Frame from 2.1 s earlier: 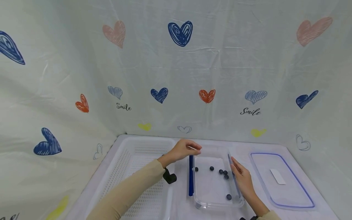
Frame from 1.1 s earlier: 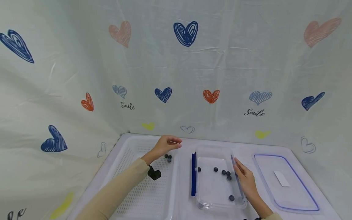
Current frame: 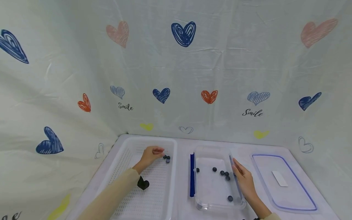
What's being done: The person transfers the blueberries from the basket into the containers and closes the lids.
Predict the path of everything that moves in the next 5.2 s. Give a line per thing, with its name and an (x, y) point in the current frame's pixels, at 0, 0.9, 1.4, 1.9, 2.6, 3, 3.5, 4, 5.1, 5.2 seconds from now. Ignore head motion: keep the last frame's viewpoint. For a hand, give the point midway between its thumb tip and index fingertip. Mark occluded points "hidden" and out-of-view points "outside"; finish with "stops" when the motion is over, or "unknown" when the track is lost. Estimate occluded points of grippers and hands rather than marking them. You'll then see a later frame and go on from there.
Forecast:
dark blueberry: (165, 157) (165, 157) (165, 156) (164, 156) (162, 154) (162, 151) (168, 149) (178, 147) (200, 149) (202, 150)
left hand: (162, 154) (162, 159) (163, 158) (162, 158) (160, 156) (159, 153) (165, 151) (175, 149) (196, 150) (197, 151)

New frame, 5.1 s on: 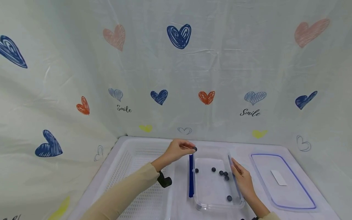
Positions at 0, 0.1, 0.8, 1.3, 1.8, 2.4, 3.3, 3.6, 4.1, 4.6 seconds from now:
dark blueberry: (195, 149) (197, 150) (214, 175) stops
left hand: (194, 151) (195, 151) (202, 156) (195, 151) (183, 145) (170, 148) (164, 159) (164, 162) (165, 164) (166, 164)

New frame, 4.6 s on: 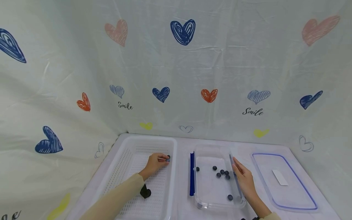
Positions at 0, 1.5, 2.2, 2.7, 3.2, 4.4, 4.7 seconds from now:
pale blueberry: (168, 160) (164, 158) (166, 153) (168, 152) (172, 151) (192, 151) (198, 153)
left hand: (167, 163) (162, 160) (164, 155) (165, 154) (170, 152) (191, 153) (197, 155)

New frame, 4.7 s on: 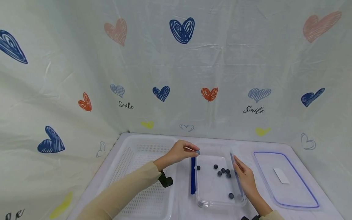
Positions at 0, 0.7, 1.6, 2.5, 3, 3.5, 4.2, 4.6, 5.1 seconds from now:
pale blueberry: (198, 152) (206, 159) (227, 180) stops
left hand: (197, 154) (205, 161) (191, 147) (170, 145) (166, 149) (165, 153) (168, 157) stops

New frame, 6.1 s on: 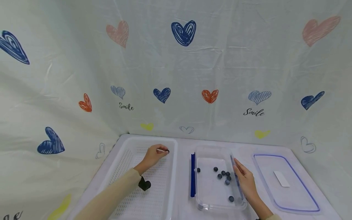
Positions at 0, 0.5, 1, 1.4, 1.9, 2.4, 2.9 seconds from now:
dark blueberry: (168, 151) (171, 147) (181, 147) (188, 147) (198, 150) (204, 154) (207, 159)
left hand: (166, 153) (169, 148) (179, 148) (187, 148) (197, 151) (202, 155) (206, 159)

